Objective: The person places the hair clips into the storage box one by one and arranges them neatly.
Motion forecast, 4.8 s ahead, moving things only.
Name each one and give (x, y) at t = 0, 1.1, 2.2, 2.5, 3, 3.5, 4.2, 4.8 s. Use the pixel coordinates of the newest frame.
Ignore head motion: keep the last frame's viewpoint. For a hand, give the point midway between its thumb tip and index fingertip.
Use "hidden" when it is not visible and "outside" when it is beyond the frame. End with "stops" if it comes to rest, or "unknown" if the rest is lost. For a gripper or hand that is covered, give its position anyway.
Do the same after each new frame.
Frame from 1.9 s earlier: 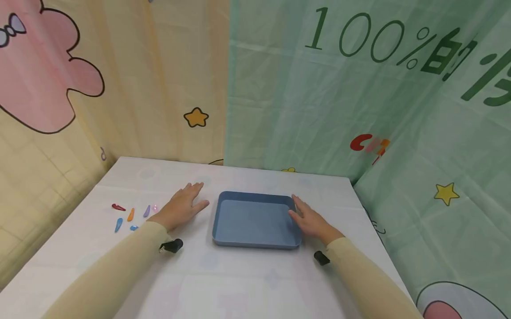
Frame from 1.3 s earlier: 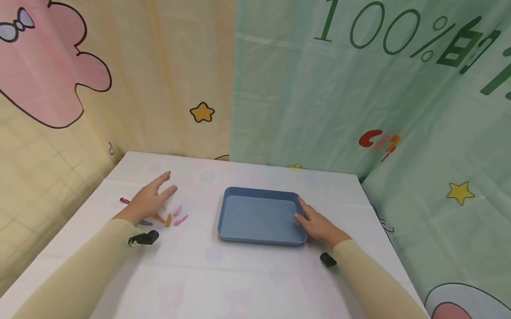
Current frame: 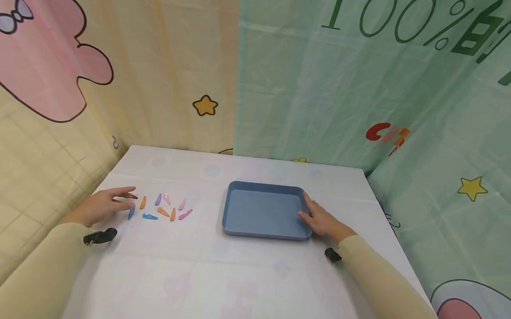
blue hair clip: (131, 213) (131, 208) (132, 207) (132, 203) (139, 189) (160, 184) (184, 177) (203, 183)
left hand: (132, 198) (132, 210) (129, 210) (129, 205) (137, 191) (158, 187) (183, 177) (202, 180)

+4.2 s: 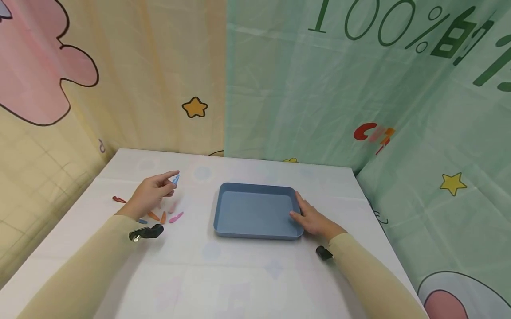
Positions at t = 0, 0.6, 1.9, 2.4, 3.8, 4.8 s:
blue hair clip: (175, 180) (195, 185) (258, 188) (274, 193) (286, 203) (288, 204)
left hand: (174, 179) (193, 182) (257, 188) (273, 194) (287, 203) (288, 204)

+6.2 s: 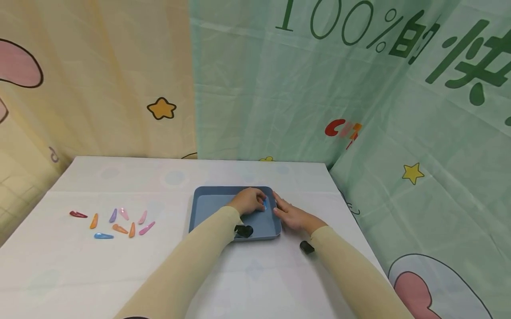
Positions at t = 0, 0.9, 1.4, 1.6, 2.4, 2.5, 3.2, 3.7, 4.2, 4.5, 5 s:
left hand: (264, 205) (264, 194) (213, 179) (187, 179) (90, 196) (82, 199) (70, 210) (70, 213) (73, 213) stops

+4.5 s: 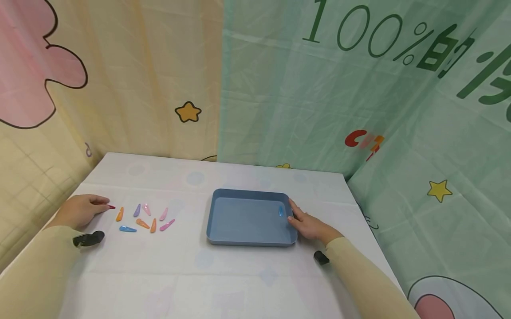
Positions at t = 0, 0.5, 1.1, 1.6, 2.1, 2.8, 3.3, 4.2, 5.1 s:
red hair clip: (110, 206) (111, 206) (111, 198) (122, 188) (140, 183) (177, 185) (201, 187) (229, 193) (254, 195)
left hand: (102, 207) (102, 208) (105, 200) (117, 191) (136, 185) (175, 184) (197, 187) (226, 196) (253, 198)

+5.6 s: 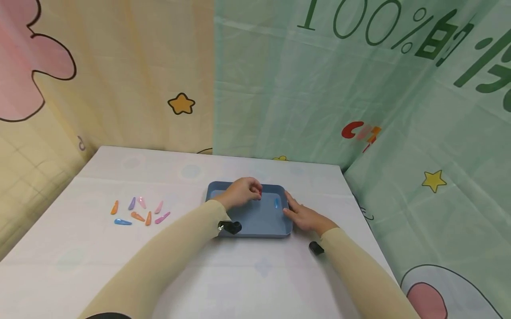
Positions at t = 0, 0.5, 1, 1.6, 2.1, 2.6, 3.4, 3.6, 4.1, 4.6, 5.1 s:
red hair clip: (259, 192) (267, 195) (269, 199) (271, 201) stops
left hand: (259, 194) (267, 197) (270, 200) (272, 202) (272, 203) (272, 203) (272, 203) (272, 203) (272, 203) (272, 203) (267, 196)

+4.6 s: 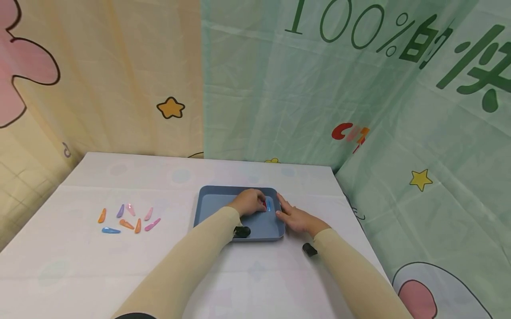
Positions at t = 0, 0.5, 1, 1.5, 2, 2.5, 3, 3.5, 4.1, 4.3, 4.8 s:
orange hair clip: (102, 216) (102, 216) (102, 216) (102, 216) (102, 216) hidden hidden hidden hidden (99, 208) (96, 207)
left hand: (264, 206) (259, 199) (244, 187) (216, 184) (185, 186) (151, 192) (121, 201) (106, 210) (108, 213) (104, 212) (96, 211)

